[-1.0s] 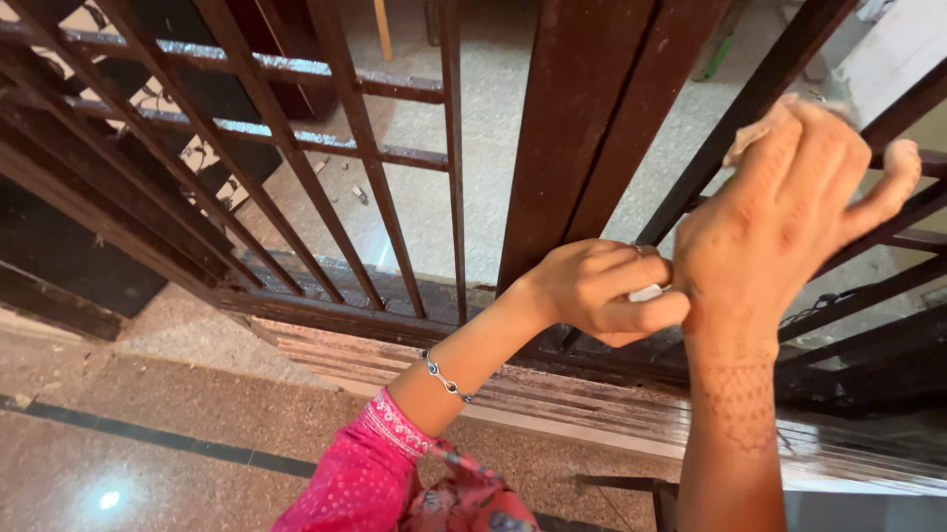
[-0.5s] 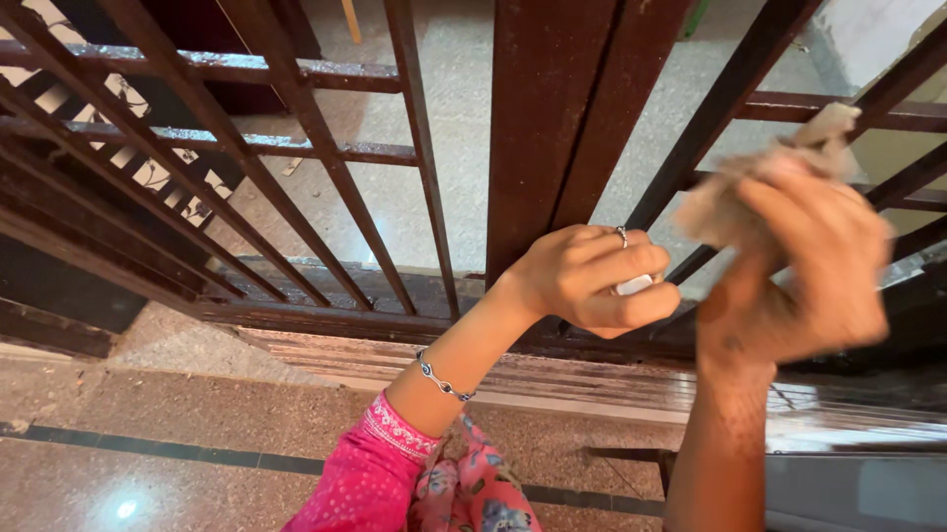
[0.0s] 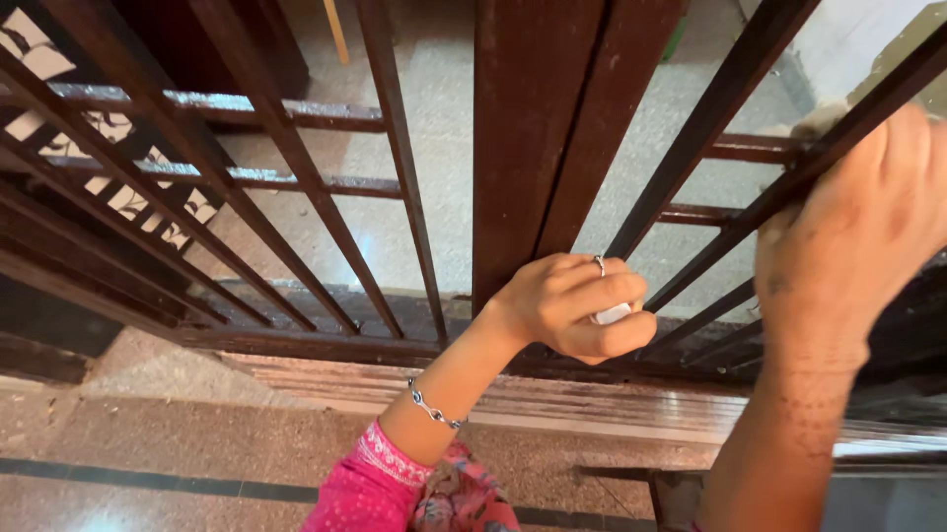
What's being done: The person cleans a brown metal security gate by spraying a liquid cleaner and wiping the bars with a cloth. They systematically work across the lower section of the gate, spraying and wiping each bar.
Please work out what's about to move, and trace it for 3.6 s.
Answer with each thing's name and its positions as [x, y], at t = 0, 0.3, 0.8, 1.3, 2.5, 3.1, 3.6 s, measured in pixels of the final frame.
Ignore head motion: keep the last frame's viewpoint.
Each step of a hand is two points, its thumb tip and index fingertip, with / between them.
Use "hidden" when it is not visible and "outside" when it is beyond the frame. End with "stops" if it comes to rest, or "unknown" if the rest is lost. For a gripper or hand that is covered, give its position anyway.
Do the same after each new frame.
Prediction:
beige cleaning cloth: [823, 130] [877, 129] outside [887, 206] [885, 220] [893, 209] outside
left hand: [641, 300]/[646, 317] [637, 302]/[643, 320] [634, 289]/[639, 315] [628, 291]/[631, 317] [621, 285]/[619, 318] [619, 291]/[621, 313] [625, 291]/[629, 320]
right hand: [820, 172]/[829, 132] [847, 177]/[846, 141] outside [880, 243]/[926, 200] [843, 274]/[890, 205] [841, 284]/[901, 199] [928, 197]/[937, 184]

